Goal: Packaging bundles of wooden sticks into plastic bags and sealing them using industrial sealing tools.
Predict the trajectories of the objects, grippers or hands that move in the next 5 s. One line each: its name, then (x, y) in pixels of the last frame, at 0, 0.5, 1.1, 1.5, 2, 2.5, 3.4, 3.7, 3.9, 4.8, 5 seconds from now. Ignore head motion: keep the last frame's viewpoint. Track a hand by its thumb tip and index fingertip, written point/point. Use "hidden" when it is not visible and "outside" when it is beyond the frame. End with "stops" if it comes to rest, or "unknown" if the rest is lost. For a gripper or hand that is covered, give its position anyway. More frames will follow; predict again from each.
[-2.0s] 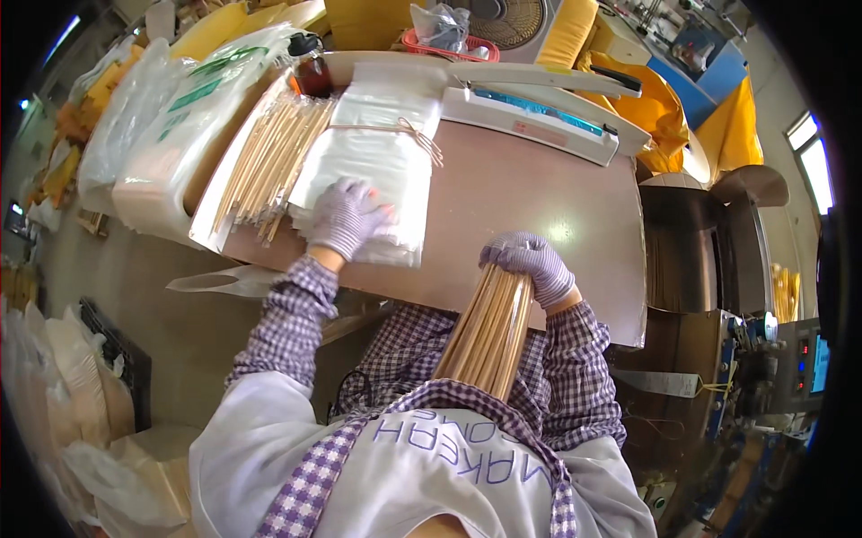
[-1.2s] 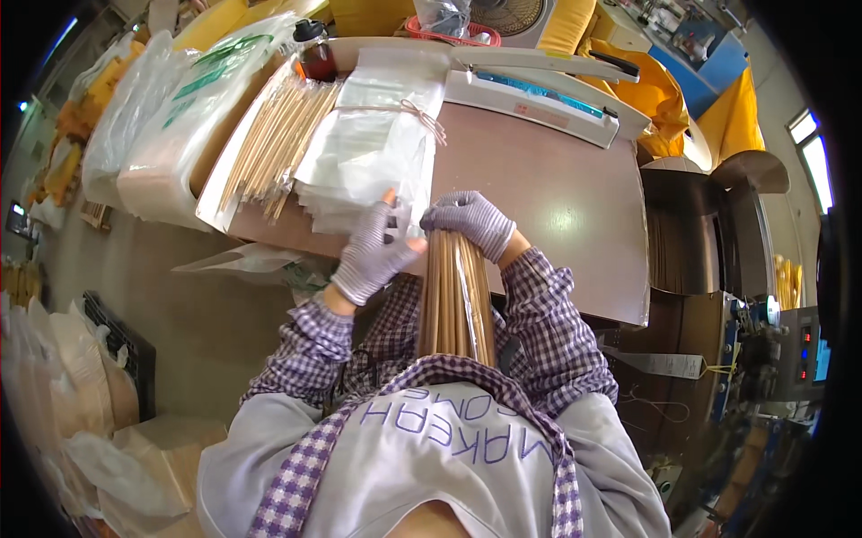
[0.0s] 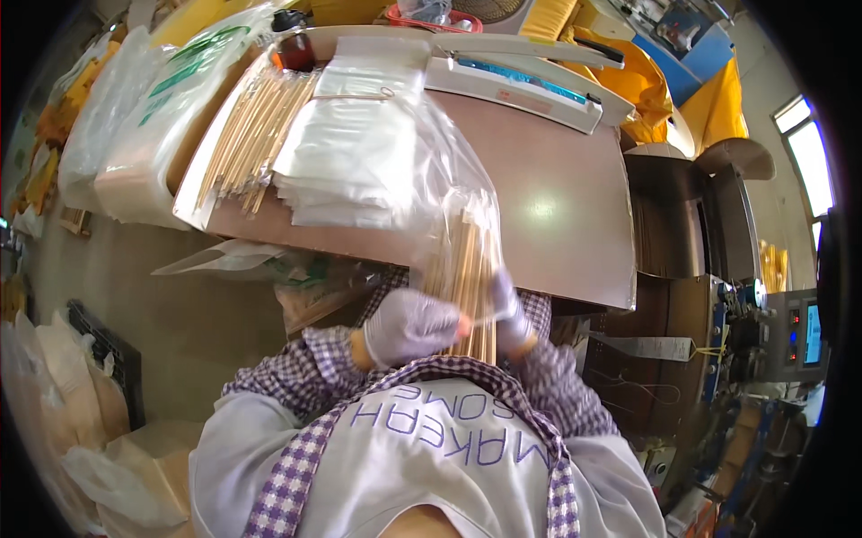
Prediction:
bundle of wrapped wooden sticks: (465, 276) (461, 179) (449, 162) (449, 162) (449, 162) (449, 162) hidden hidden hidden hidden hidden
small clear plastic bag: (458, 222) (463, 176) (445, 164) (445, 164) (445, 164) (453, 171) (497, 270) (507, 133) (535, 89) (544, 138) (539, 143)
bundle of wrapped wooden sticks: hidden hidden (630, 244) (651, 169) (539, 293) (494, 296) (508, 297) hidden hidden hidden hidden
left hand: (460, 330)/(460, 324) (480, 250)/(478, 244) (616, 199)/(601, 184) (670, 171)/(663, 165) (538, 288)/(556, 282) (454, 232)/(447, 220) (523, 244)/(517, 227) (464, 93)/(456, 86) (463, 6)/outside (517, 146)/(506, 84) (528, 143)/(531, 128)
right hand: (484, 262)/(460, 248) (534, 244)/(534, 229) (648, 234)/(655, 242) (667, 162)/(653, 154) (573, 236)/(552, 201) (502, 219)/(485, 217) (536, 226)/(538, 210) (582, 120)/(581, 127) (635, 63)/(623, 58) (621, 71)/(612, 70) (612, 66)/(604, 61)

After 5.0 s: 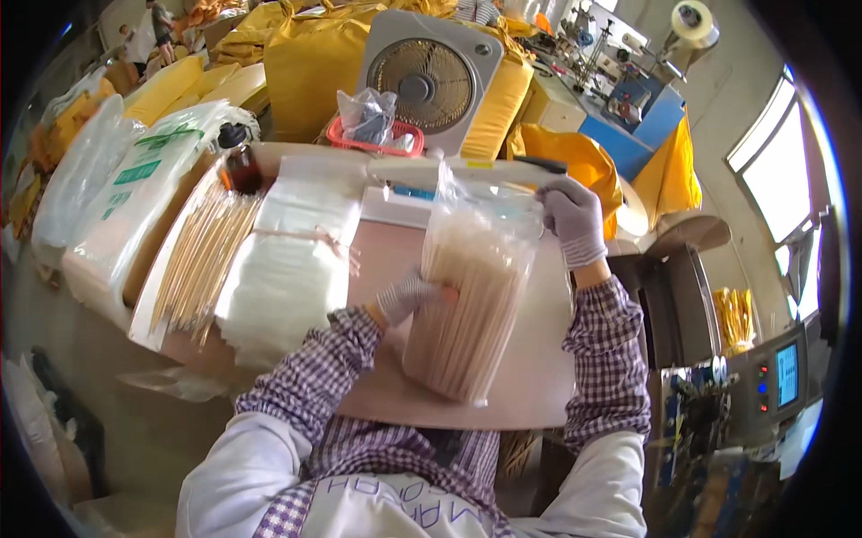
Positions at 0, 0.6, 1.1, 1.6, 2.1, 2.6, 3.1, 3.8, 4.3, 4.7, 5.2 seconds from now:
small clear plastic bag: (471, 289) (470, 263) (447, 265) (456, 277) (456, 277) (442, 297) (212, 433) (214, 391) (217, 399) hidden hidden
white lever heat sealer: (444, 204) (464, 202) (437, 190) (461, 182) (477, 179) (469, 210) stops
large plastic sack with green print: (182, 383) (182, 383) (182, 383) (182, 383) (211, 390) (227, 395) (224, 448) (196, 433) (193, 437) (197, 424) (207, 387)
left hand: (456, 298)/(465, 272) (452, 219)/(456, 223) (413, 290)/(399, 279) (135, 393)/(131, 398) (136, 371)/(139, 375) (158, 374)/(164, 380) (174, 395)/(181, 396) (134, 391)/(146, 383) (136, 411)/(155, 398) (137, 417)/(152, 405) (108, 361)/(114, 354)
right hand: (555, 192)/(547, 187) (559, 173)/(555, 149) (530, 204)/(531, 180) (540, 201)/(546, 174) (554, 207)/(567, 180) (488, 260)/(496, 260) (333, 378)/(319, 353) (271, 381)/(254, 371) (254, 398)/(237, 388) (226, 420)/(238, 415) (227, 361)/(219, 354)

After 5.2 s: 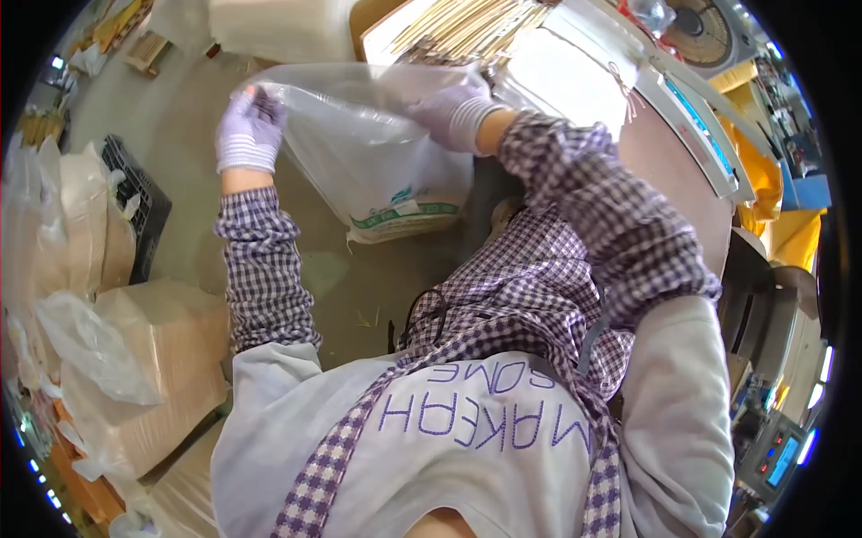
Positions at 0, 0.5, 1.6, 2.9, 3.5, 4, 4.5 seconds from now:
large plastic sack with green print: (384, 155) (366, 130) stops
bundle of wrapped wooden sticks: hidden (729, 314) (729, 314) hidden hidden (684, 292) (715, 264)
left hand: (240, 91)/(253, 86) (645, 264)/(650, 258) (683, 408)/(688, 407) outside outside (705, 268)/(701, 250) (752, 269)/(737, 246)
right hand: (443, 127)/(428, 118) (681, 352)/(692, 347) (669, 425)/(670, 417) (658, 333)/(663, 328) (734, 315)/(735, 312) (705, 288)/(704, 306) (743, 254)/(736, 244)

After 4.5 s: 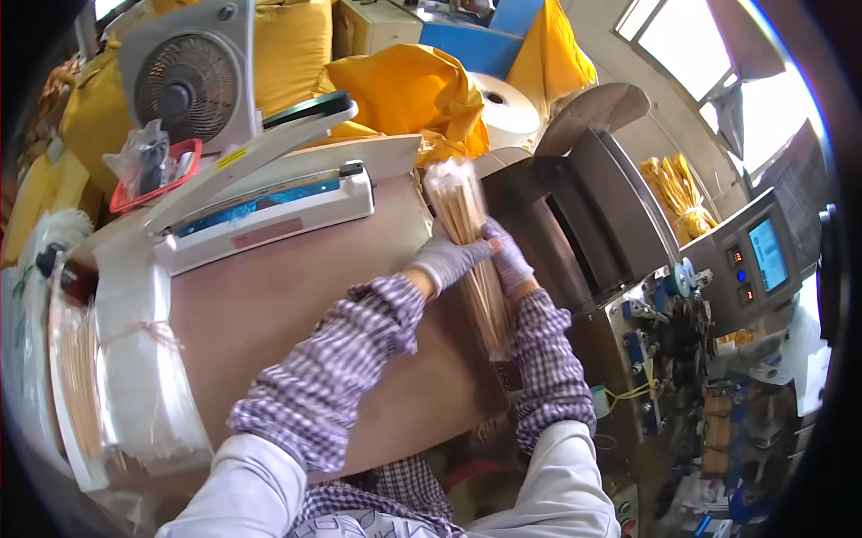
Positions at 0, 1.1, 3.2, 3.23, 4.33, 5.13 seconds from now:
bundle of wrapped wooden sticks: (471, 256) (300, 510) (260, 383) (255, 385) stops
small clear plastic bag: hidden (156, 385) (251, 386) (247, 390) (255, 390) (255, 390)
left hand: (495, 243)/(462, 225) (169, 412)/(157, 403) (177, 459)/(172, 443) (137, 440)/(132, 428) (61, 430)/(61, 428) (64, 414)/(53, 402)
right hand: (476, 227)/(468, 214) (251, 468)/(248, 463) (296, 440)/(283, 420) (307, 450)/(294, 431) (435, 459)/(431, 441) (460, 330)/(484, 290)

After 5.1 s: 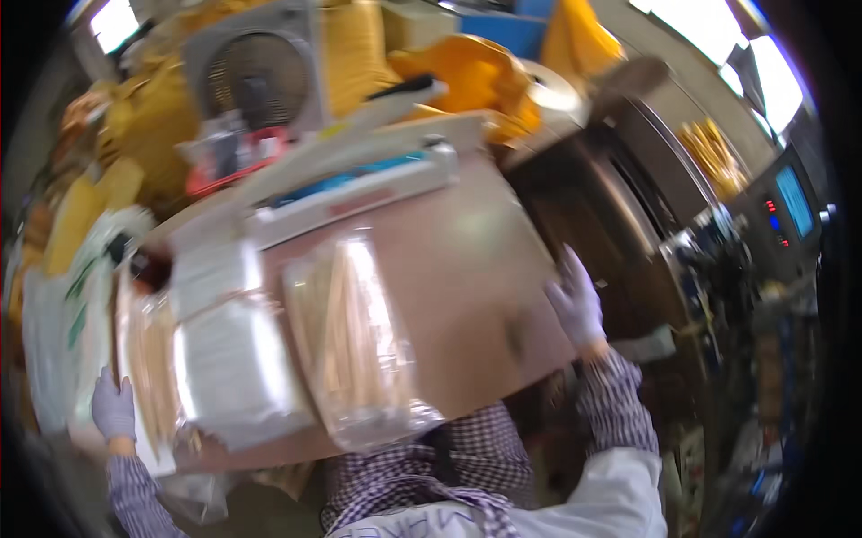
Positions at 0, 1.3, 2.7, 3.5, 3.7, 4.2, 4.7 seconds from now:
white lever heat sealer: (353, 188) (353, 188) (353, 188) (353, 188) (353, 188) (376, 186) (374, 187)
small clear plastic bag: (354, 343) (354, 343) (409, 416) (395, 274) (385, 265) (416, 251) (429, 255)
bundle of wrapped wooden sticks: (579, 235) (478, 453) (416, 449) hidden hidden hidden hidden
left hand: (133, 387)/(121, 376) (466, 451)/(508, 437) (430, 522)/(441, 516) (252, 278)/(258, 276) (202, 235)/(215, 219) (358, 254)/(356, 222) (360, 201)/(371, 204)
right hand: (548, 286)/(566, 251) (505, 408)/(460, 359) (449, 506)/(456, 486) (454, 235)/(446, 229) (448, 181)/(421, 186) (470, 81)/(471, 52) (444, 141)/(434, 110)

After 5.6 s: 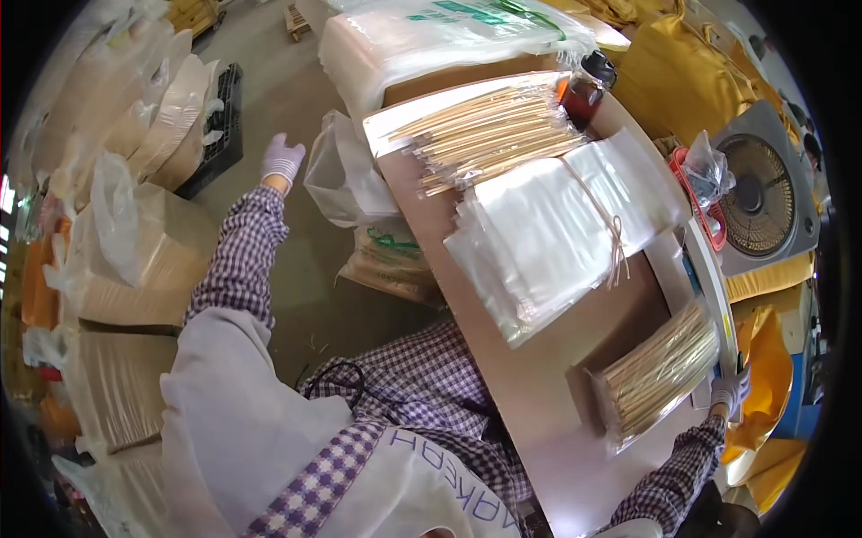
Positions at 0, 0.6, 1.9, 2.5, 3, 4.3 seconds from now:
white lever heat sealer: (703, 303) (699, 325) stops
large plastic sack with green print: (366, 215) (363, 208) (226, 199) (275, 177) (509, 317) (509, 317)
small clear plastic bag: (656, 374) (654, 390) (378, 269) hidden hidden hidden
bundle of wrapped wooden sticks: hidden hidden hidden hidden (671, 529) (621, 454)
left hand: (300, 143)/(285, 135) (321, 136)/(328, 143) (251, 198)/(270, 193) (263, 97)/(266, 90) (589, 478)/(602, 473) (554, 483)/(631, 447)
right hand: (727, 377)/(750, 362) (696, 377)/(718, 391) (360, 273)/(371, 261) (557, 302)/(560, 272) (624, 510)/(661, 511) (598, 506)/(691, 484)

